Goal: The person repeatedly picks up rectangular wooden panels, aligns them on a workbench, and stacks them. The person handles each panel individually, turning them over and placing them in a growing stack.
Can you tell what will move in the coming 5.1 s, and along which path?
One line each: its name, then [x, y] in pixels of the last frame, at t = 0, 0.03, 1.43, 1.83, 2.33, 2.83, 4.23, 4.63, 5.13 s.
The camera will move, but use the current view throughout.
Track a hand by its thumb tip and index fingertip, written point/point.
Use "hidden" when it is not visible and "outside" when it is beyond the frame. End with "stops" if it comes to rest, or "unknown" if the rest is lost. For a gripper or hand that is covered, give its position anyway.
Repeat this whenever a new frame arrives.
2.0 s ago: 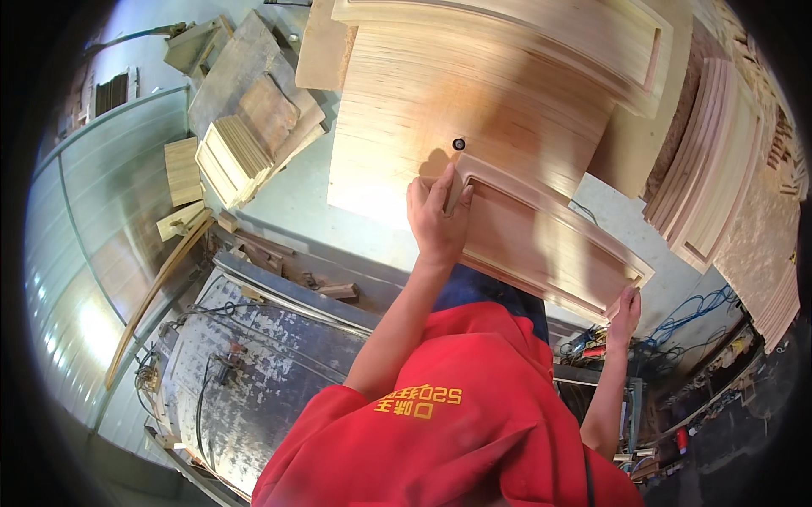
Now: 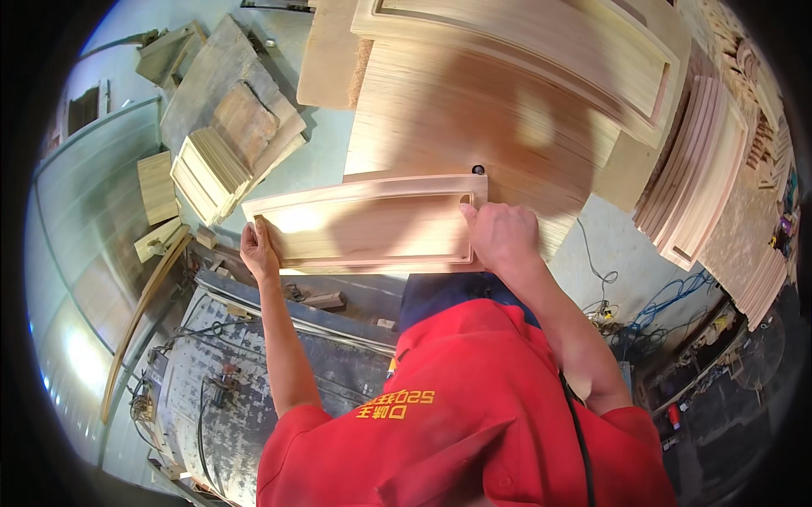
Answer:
rectangular wooden panel with raised rim: [364, 227] [363, 227] [562, 263] [535, 246] [476, 218] [388, 196] [294, 302] [318, 300] [334, 299]
left hand: [258, 220]/[265, 230] [257, 221]/[265, 231] [496, 238]/[466, 189] [430, 214]/[410, 175] [284, 182]/[314, 161] [193, 178]/[218, 157] [185, 282]/[209, 276] [322, 237]/[322, 211] [332, 238]/[330, 210]
right hand: [463, 207]/[485, 230] [460, 207]/[483, 230] [638, 320]/[633, 309] [634, 305]/[630, 293] [606, 276]/[604, 263] [537, 258]/[536, 232] [433, 227]/[427, 210] [432, 221]/[426, 207] [440, 219]/[433, 203]

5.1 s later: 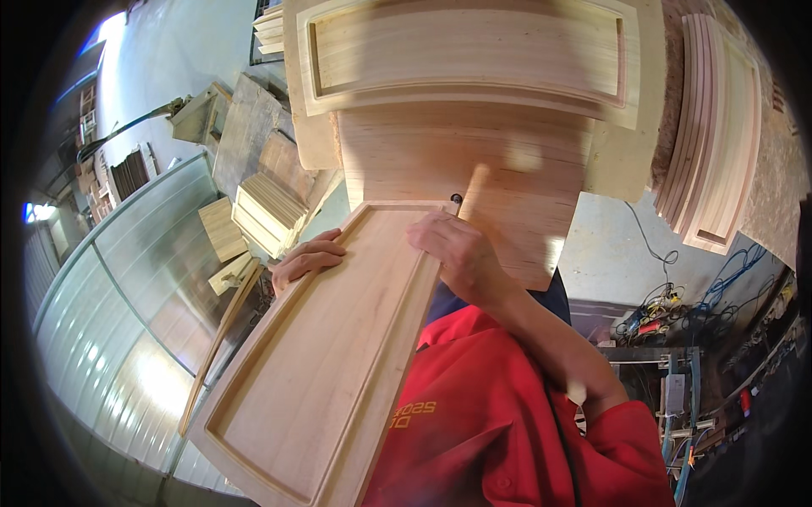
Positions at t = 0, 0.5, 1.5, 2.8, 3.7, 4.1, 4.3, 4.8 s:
rectangular wooden panel with raised rim: [345, 323] [383, 336] [452, 347] [564, 263] [477, 242] [437, 242] [420, 240] [378, 235]
left hand: [338, 280]/[338, 257] [380, 269]/[378, 255] [377, 310]/[380, 297] [506, 277]/[507, 265] [380, 254]/[392, 239] [338, 245]/[352, 234] [319, 245]/[333, 233] [282, 236]/[292, 226]
right hand: [429, 250]/[417, 239] [464, 253]/[462, 237] [596, 319]/[595, 264] [671, 303]/[667, 292] [608, 283]/[610, 265] [583, 282]/[572, 257] [563, 284]/[549, 256] [490, 278]/[489, 249]

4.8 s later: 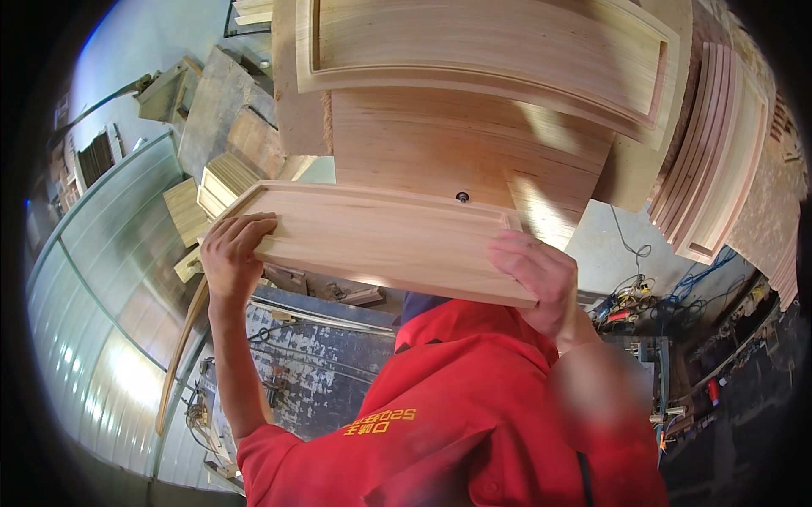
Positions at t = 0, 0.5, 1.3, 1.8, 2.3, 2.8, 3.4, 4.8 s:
rectangular wooden panel with raised rim: [372, 237] [336, 232] [275, 343] [319, 348] [326, 352] [385, 359] [451, 373] [485, 38]
left hand: [257, 235]/[269, 223] [230, 233]/[239, 218] [224, 394]/[194, 381] [304, 302]/[312, 273] [321, 312]/[322, 274] [389, 323]/[387, 283] [458, 344]/[457, 299] [305, 109]/[278, 50]
right hand: [495, 286]/[496, 256] [455, 269]/[446, 250] [385, 276]/[367, 268] [401, 270]/[388, 252] [412, 270]/[398, 248] [464, 282]/[458, 259] [520, 291]/[516, 273] [621, 139]/[656, 118]

